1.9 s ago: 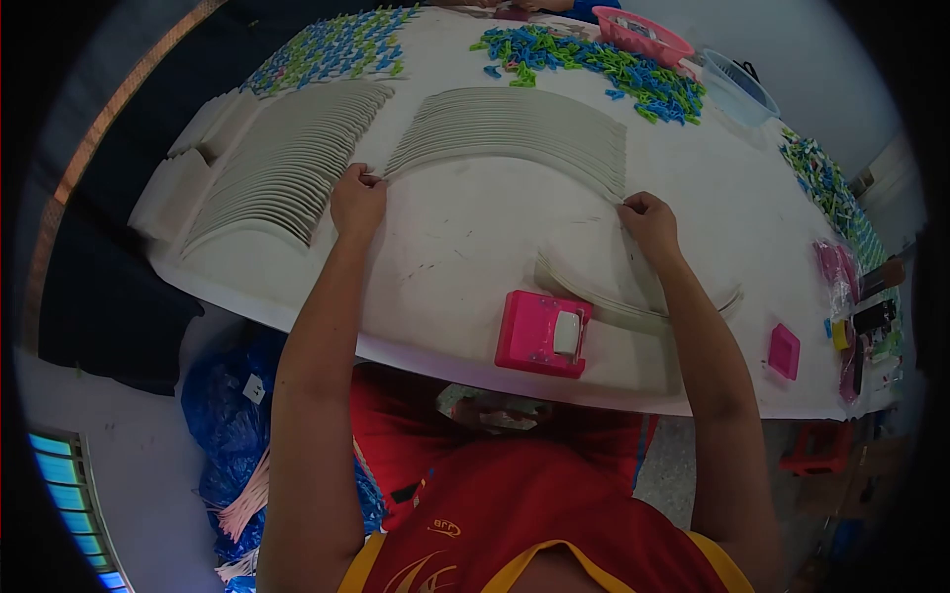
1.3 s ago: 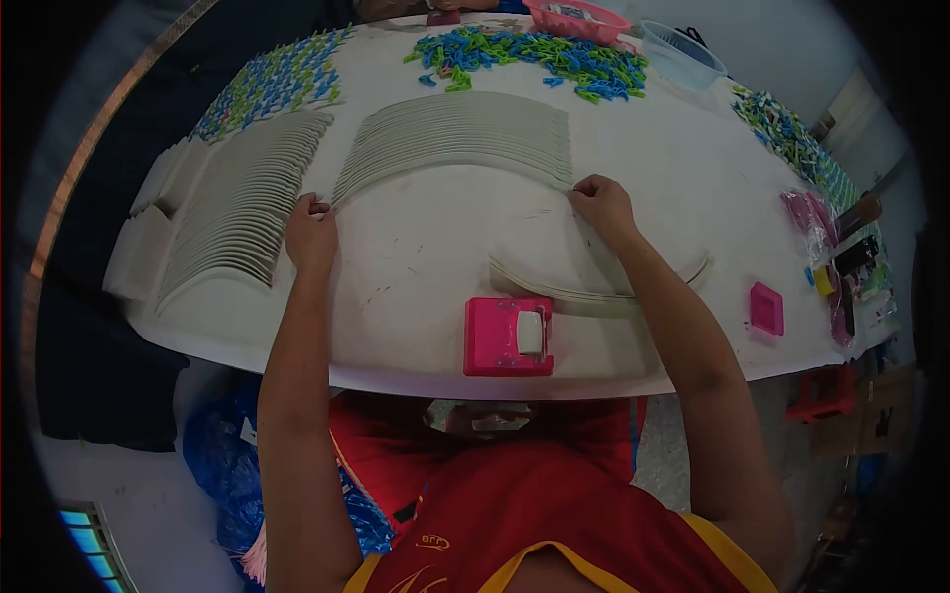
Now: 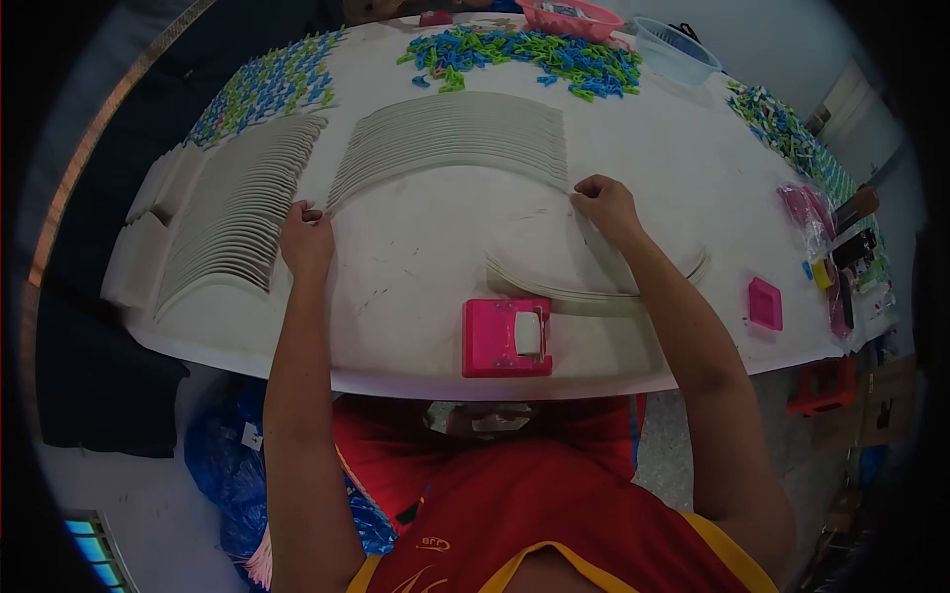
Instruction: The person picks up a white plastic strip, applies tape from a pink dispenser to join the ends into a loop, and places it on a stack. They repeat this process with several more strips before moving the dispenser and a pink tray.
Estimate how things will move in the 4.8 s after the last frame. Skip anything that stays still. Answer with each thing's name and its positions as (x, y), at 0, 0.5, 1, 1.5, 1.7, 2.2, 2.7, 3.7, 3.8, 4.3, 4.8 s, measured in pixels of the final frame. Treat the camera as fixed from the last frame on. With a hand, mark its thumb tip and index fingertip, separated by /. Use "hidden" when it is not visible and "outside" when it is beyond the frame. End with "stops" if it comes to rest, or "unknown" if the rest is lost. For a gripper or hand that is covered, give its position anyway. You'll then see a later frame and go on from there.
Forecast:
left hand: (322, 217)/(307, 205) (321, 218)/(308, 204) (321, 220)/(307, 206) (321, 219)/(308, 207) (321, 219)/(308, 207) (321, 220)/(306, 205) (323, 220)/(309, 206) (503, 204)/(497, 183) (503, 204)/(498, 179) (501, 200)/(503, 170) (501, 200)/(502, 172)
right hand: (574, 198)/(579, 195) (500, 211)/(516, 189) (482, 201)/(507, 172) (482, 199)/(506, 176) (485, 199)/(507, 176) (494, 208)/(511, 186) (628, 277)/(643, 278) (655, 311)/(662, 305) stops

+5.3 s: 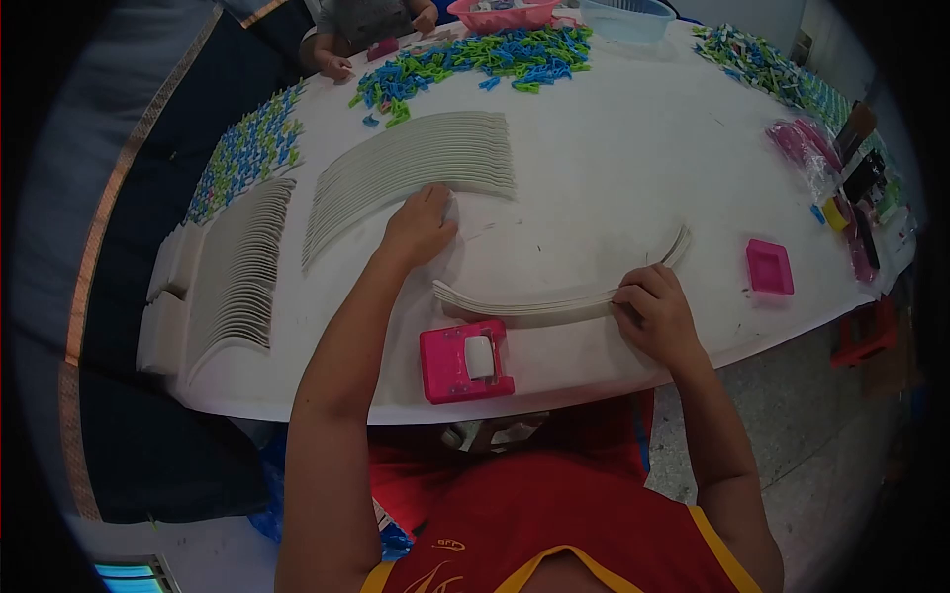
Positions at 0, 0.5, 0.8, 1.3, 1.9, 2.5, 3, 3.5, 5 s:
white plastic strip: hidden hidden hidden (549, 300) (530, 318) (436, 340) (366, 371) (348, 372) (572, 328)
left hand: (449, 225)/(444, 195) (408, 258)/(402, 238) (392, 306)/(388, 290) (396, 334)/(397, 319) (399, 342)/(398, 328) (439, 351)/(437, 343) (434, 367)/(437, 352) (404, 375)/(414, 367) (442, 367)/(453, 361)
right hand: (622, 308)/(625, 299) (623, 305)/(627, 302) (630, 301)/(631, 300) (626, 300)/(628, 297) (619, 302)/(621, 299) (504, 330)/(506, 319) (491, 346)/(485, 339) (472, 353)/(460, 351) (759, 293)/(754, 288)

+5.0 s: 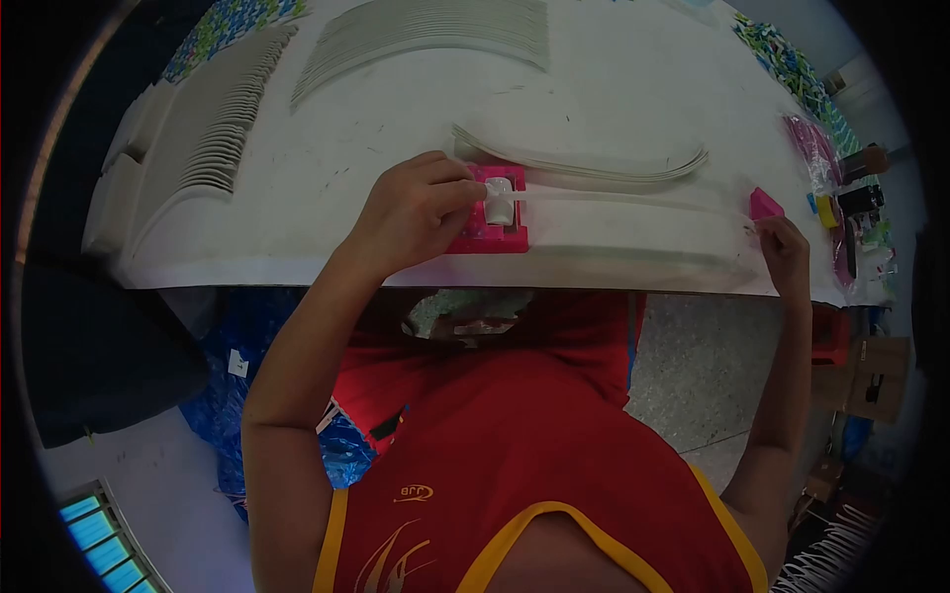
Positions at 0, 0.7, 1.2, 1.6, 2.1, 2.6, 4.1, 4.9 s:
white plastic strip: (601, 197) (675, 197) (631, 52) outside outside (411, 67) (402, 51) (415, 49)
left hand: (459, 205)/(479, 196) (520, 195)/(535, 191) (420, 130)/(432, 112) (427, 149)/(430, 130) (313, 149)/(310, 142) (295, 141)/(292, 140) (285, 118)/(276, 112) (283, 119)/(273, 110)
right hand: (764, 231)/(761, 225) (800, 235)/(798, 227) (740, 219)/(742, 208) (529, 143)/(517, 122) (579, 98)/(571, 85) (556, 97)/(549, 91) (550, 77)/(556, 77) (553, 77)/(557, 78)

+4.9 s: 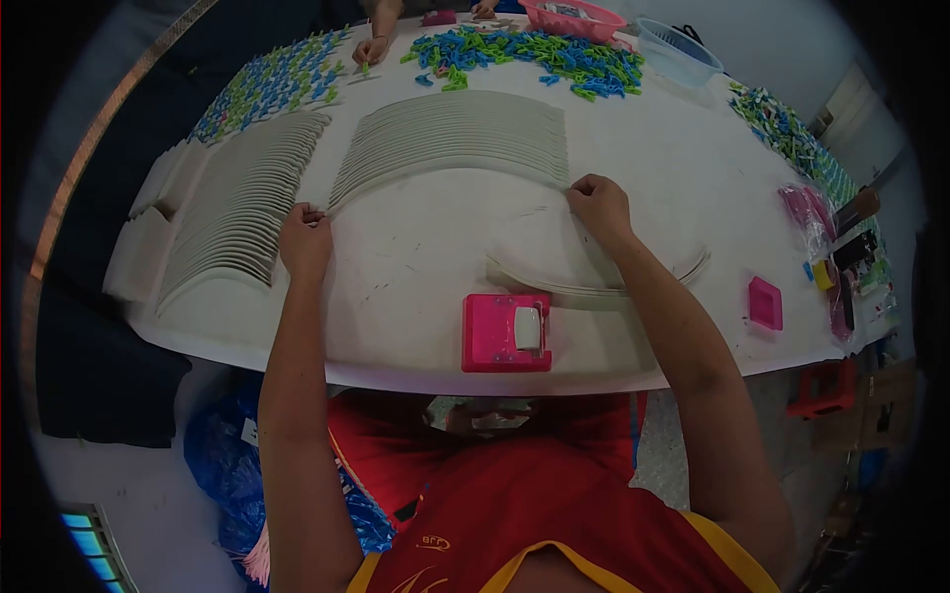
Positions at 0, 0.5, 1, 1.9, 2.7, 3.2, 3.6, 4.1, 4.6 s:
white plastic strip: hidden hidden hidden (592, 289) (512, 307) (409, 326) (390, 324) (411, 320) (535, 323)
left hand: (321, 218)/(310, 207) (321, 219)/(310, 208) (320, 220)/(309, 209) (321, 231)/(314, 223) (458, 323)/(443, 317) (486, 336)/(497, 321) (454, 335)/(475, 327) (481, 337)/(500, 328) (490, 337)/(509, 327)
right hand: (572, 194)/(575, 193) (573, 194)/(579, 192) (624, 244)/(638, 251) (651, 301)/(657, 298) (622, 292)/(629, 285) (551, 325)/(541, 321) (529, 323)/(516, 321) (558, 325)/(546, 322) (685, 323)/(679, 319)

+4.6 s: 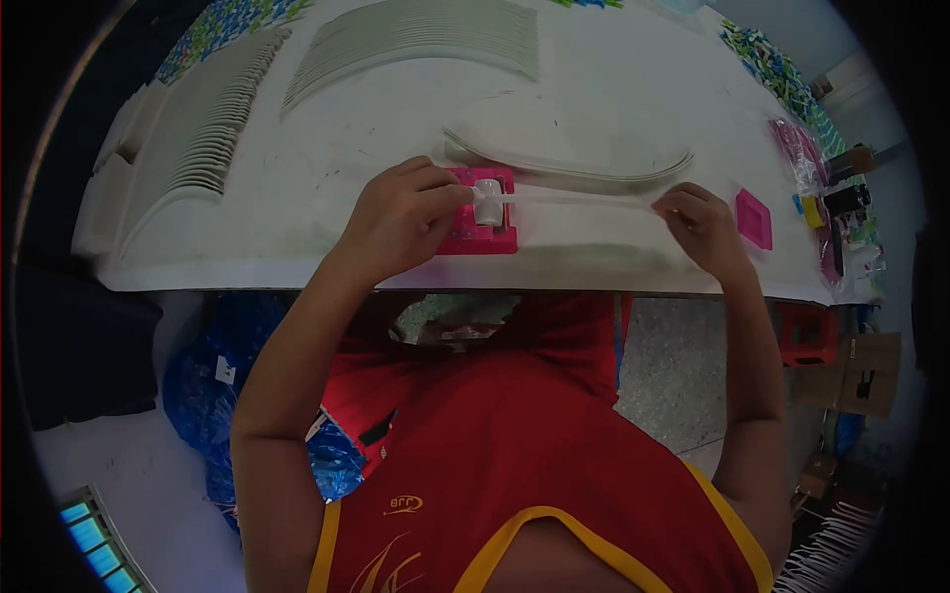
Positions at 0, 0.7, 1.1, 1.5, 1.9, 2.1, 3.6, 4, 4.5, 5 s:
white plastic strip: (497, 197) (598, 200) (661, 201) (618, 76) outside outside (403, 68) (400, 63) stops
left hand: (445, 210)/(466, 198) (454, 209)/(470, 201) (508, 198)/(524, 195) (422, 133)/(425, 114) (439, 156)/(440, 140) (418, 162)/(421, 147) (280, 134)/(273, 123) (279, 131)/(272, 118) stops
right hand: (669, 213)/(662, 207) (760, 230)/(756, 223) (789, 231)/(788, 226) (734, 221)/(734, 214) (531, 149)/(524, 135) (518, 147)/(511, 134) (553, 90)/(548, 92) (541, 95)/(546, 93) stops

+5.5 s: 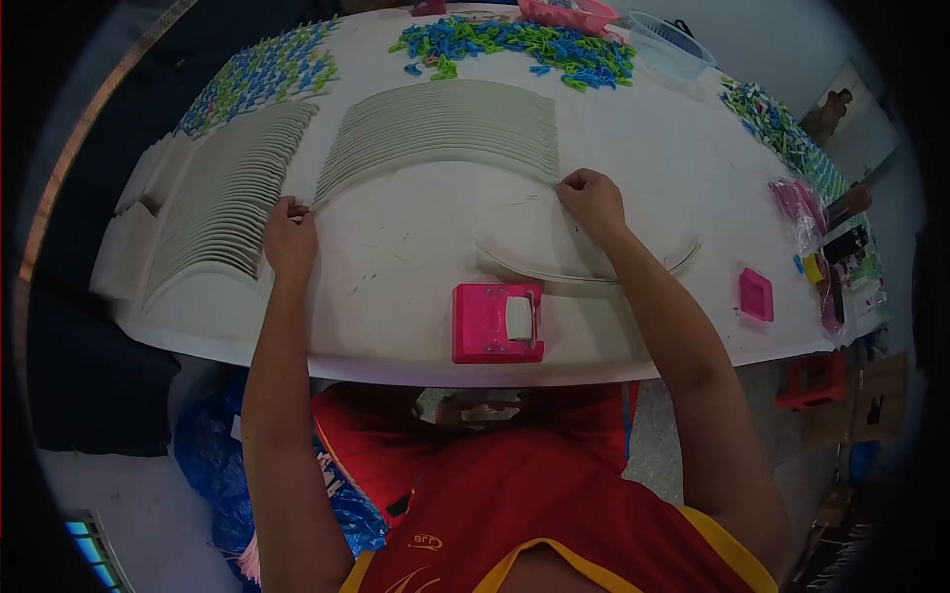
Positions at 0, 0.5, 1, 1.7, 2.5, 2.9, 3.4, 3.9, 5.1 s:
white plastic strip: hidden hidden hidden (586, 274) (591, 287) (497, 288) (404, 315) (384, 314) (594, 308)
left hand: (305, 213)/(296, 201) (306, 214)/(297, 203) (305, 214)/(293, 202) (313, 222)/(304, 209) (466, 258)/(469, 244) (504, 298)/(503, 285) (485, 321)/(490, 306) (450, 326)/(467, 316) (485, 323)/(502, 318)
right hand: (561, 190)/(567, 189) (566, 188)/(568, 187) (608, 246)/(622, 249) (652, 284)/(658, 281) (658, 277)/(665, 275) (589, 285)/(598, 278) (545, 311)/(545, 304) (521, 315)/(512, 310) (735, 313)/(732, 306)

